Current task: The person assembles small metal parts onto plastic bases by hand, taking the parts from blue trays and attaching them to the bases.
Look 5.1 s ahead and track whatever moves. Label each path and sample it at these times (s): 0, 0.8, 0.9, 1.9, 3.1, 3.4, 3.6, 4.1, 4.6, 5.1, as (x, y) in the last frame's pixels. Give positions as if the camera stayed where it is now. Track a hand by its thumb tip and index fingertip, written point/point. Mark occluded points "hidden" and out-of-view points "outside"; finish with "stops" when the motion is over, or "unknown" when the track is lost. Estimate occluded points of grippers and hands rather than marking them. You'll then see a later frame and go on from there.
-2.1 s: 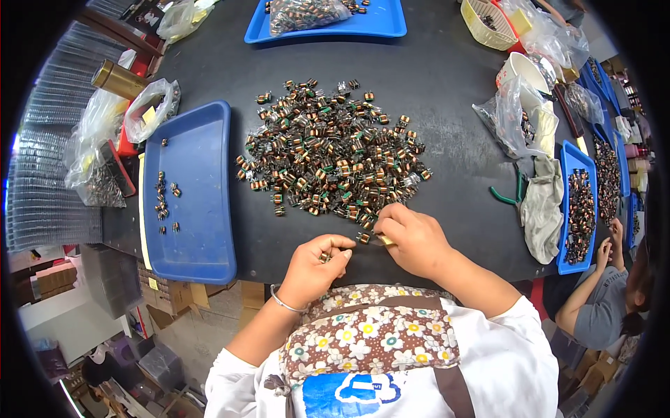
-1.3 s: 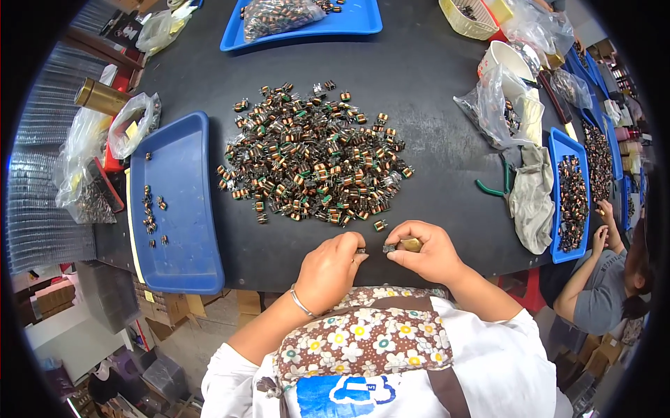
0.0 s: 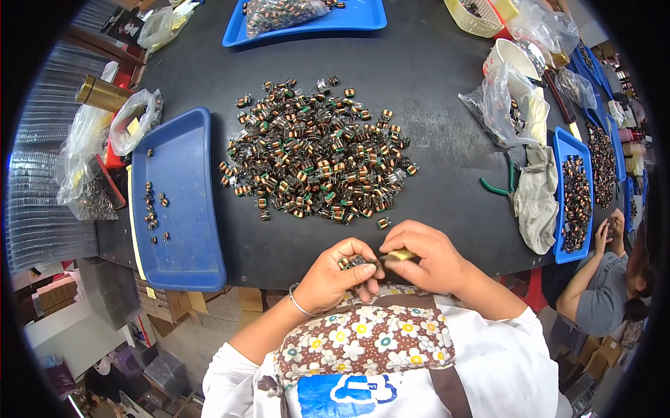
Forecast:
small flat brass tool: (401, 254) (385, 266) (385, 266) (371, 267) (405, 206) (409, 240) (404, 254) (388, 236) (390, 262) (390, 269)
handful of small copper coil components: (353, 262) (352, 268) (352, 268) (314, 273) (350, 260) (352, 260) (357, 260) (353, 262) (360, 267) (360, 271)
left hand: (371, 264)/(373, 258) (365, 270)/(373, 263) (365, 270)/(373, 263) (305, 247)/(321, 259) (364, 263)/(368, 254) (367, 263)/(369, 253) (372, 262)/(374, 252) (366, 265)/(366, 256) (371, 269)/(374, 261) (370, 274)/(374, 266)
right hand: (390, 264)/(387, 251) (388, 266)/(381, 260) (387, 266)/(381, 260) (372, 271)/(365, 258) (401, 207)/(398, 192) (398, 245)/(390, 230) (386, 265)/(380, 248) (382, 243)/(384, 227) (395, 266)/(390, 259) (392, 275)/(394, 269)

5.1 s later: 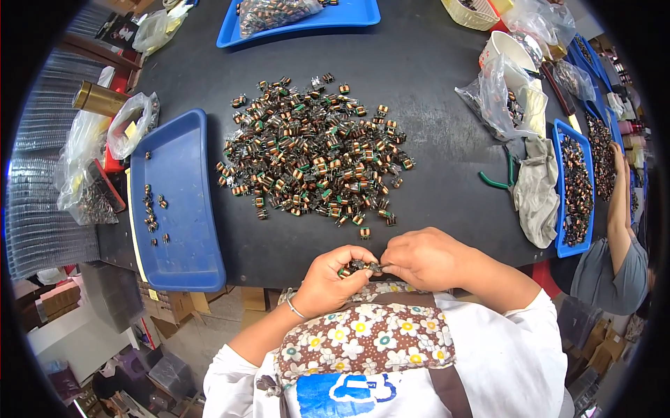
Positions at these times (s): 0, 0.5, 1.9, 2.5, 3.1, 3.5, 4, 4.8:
small flat brass tool: (387, 265) (394, 259) (384, 262) (384, 258) (405, 218) (408, 242) (412, 231) (388, 254)
handful of small copper coil components: (357, 268) (357, 268) (353, 265) (351, 266) (340, 282) (359, 268) (352, 253) (357, 260)
small copper coil component: hidden hidden hidden hidden hidden hidden (394, 226) (378, 227)
left hand: (367, 271)/(371, 263) (368, 269)/(377, 262) (366, 267)/(374, 262) (362, 264)/(369, 260) (349, 254)/(358, 267) (368, 253)/(374, 249) (368, 256)/(364, 247) (371, 265)/(370, 257)
right hand: (390, 271)/(392, 266) (396, 263)/(390, 256) (390, 267)/(388, 262) (391, 260)/(386, 254) (401, 225)/(405, 210) (392, 245)/(380, 232) (400, 234)/(390, 217) (391, 260)/(387, 253)

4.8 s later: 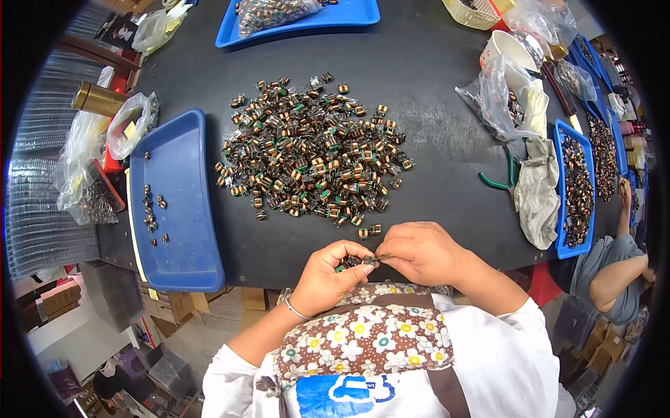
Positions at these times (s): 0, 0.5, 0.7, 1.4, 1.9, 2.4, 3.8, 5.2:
small flat brass tool: (385, 256) (389, 262) (387, 262) (384, 238) (388, 249) (388, 247) (405, 238) (397, 256)
handful of small copper coil components: (354, 262) (355, 264) (356, 266) (344, 260) (339, 261) (345, 256) (337, 253) hidden
small copper coil component: (375, 229) (375, 229) (375, 229) (376, 237) (370, 253) (368, 254) hidden hidden
left hand: (369, 267)/(368, 259) (365, 270)/(371, 260) (365, 270)/(375, 260) (353, 263)/(354, 253) (352, 262)/(350, 253) (359, 258)/(360, 249) (344, 255)/(341, 247) (378, 267)/(382, 255)
right hand: (388, 262)/(384, 255) (391, 268)/(386, 263) (389, 266)/(385, 259) (383, 243)/(383, 231) (371, 262)/(373, 249) (368, 263)/(374, 251) (388, 247)/(381, 219) (402, 259)/(398, 252)

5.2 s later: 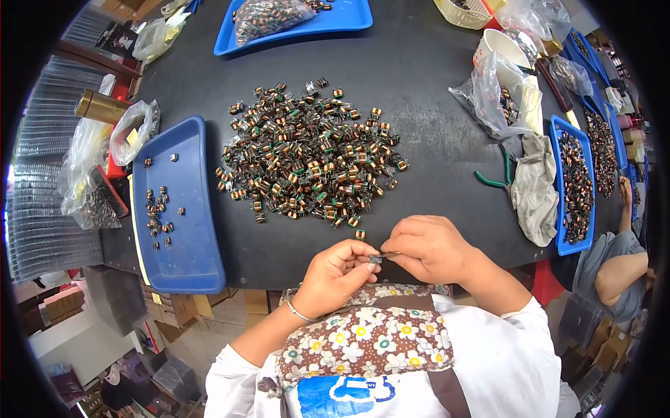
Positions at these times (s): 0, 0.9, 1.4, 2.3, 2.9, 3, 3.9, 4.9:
small flat brass tool: (390, 254) (413, 162) (408, 176) (406, 226) (402, 263) (414, 252) (398, 245) (391, 243)
handful of small copper coil components: hidden hidden (358, 259) (363, 261) (366, 264) (367, 263) (360, 261) (335, 263)
left hand: (371, 265)/(376, 254) (350, 248)/(360, 234) (360, 266)/(359, 255) (370, 267)/(369, 257) (377, 269)/(374, 258) (374, 269)/(372, 259) (366, 267)/(367, 255) (355, 265)/(358, 262)
right hand: (395, 257)/(391, 249) (417, 166)/(411, 157) (398, 187)/(401, 174) (399, 237)/(397, 222) (384, 274)/(379, 259) (392, 259)/(388, 245) (394, 253)/(393, 242) (382, 249)/(381, 237)

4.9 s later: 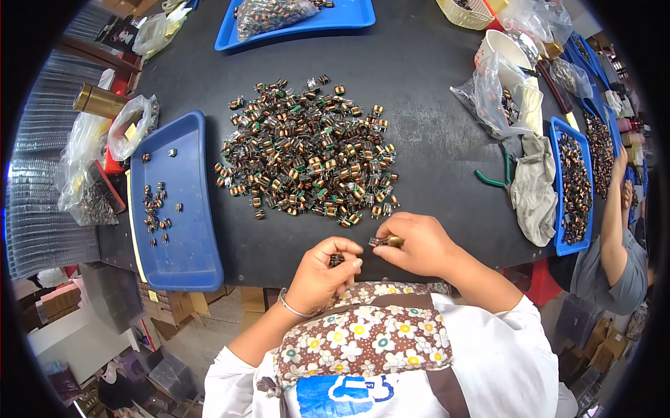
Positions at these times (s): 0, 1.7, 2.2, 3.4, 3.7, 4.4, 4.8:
small flat brass tool: (393, 240) (387, 255) (393, 262) (518, 136) (497, 151) (444, 185) (415, 202)
handful of small copper coil components: (336, 259) (353, 260) (359, 264) (366, 245) (364, 248) (362, 265) (339, 282)
left hand: (356, 262)/(360, 258) (370, 262)/(370, 252) (374, 262)/(370, 256) (372, 242)/(382, 230) (370, 249)/(379, 235) (360, 254)/(375, 246) (353, 257)/(364, 263)
right hand: (383, 245)/(383, 234) (389, 263)/(395, 263) (396, 274)/(401, 274) (512, 132)/(511, 122) (422, 230)/(417, 223) (414, 219)/(413, 208) (411, 207)/(413, 196)

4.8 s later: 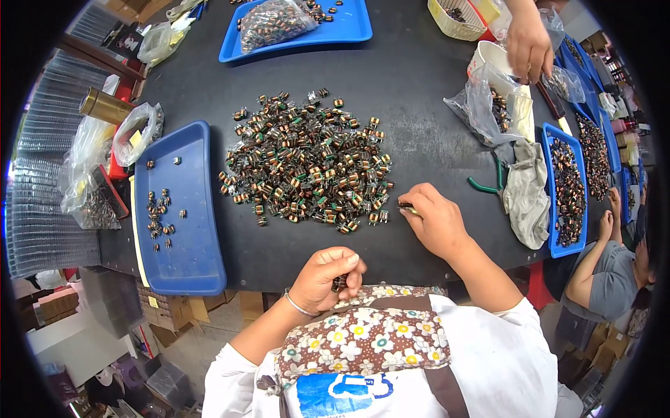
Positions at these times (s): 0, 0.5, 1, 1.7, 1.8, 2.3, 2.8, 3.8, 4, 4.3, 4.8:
small flat brass tool: (409, 209) (393, 222) (399, 240) (388, 263) (385, 263) (390, 240) (386, 252) (393, 250) (392, 252) (386, 255) (388, 265)
handful of small copper coil components: (339, 282) (351, 256) (351, 258) (362, 269) (362, 269) (343, 279) (353, 258) (350, 261) (351, 263) (357, 267) (361, 274)
small copper coil component: hidden hidden hidden (379, 235) (379, 235) (380, 235) (377, 241) (372, 256) hidden hidden hidden
left hand: (351, 259)/(362, 265) (365, 256)/(365, 250) (363, 258)/(364, 250) (365, 264)/(375, 258) (365, 265)/(375, 259) (352, 255)/(360, 266) (361, 257)/(362, 252) (366, 263)/(366, 252) (367, 266)/(369, 254) (370, 271)/(372, 260) (370, 278)/(377, 270)
right hand: (406, 214)/(407, 203) (388, 225)/(386, 213) (385, 246)/(386, 236) (389, 265)/(385, 260) (388, 265)/(382, 258) (385, 241)/(391, 231) (376, 261)/(375, 250) (374, 262)/(377, 250) (379, 267)/(380, 254) (390, 259)/(383, 254) (395, 266)/(387, 263)

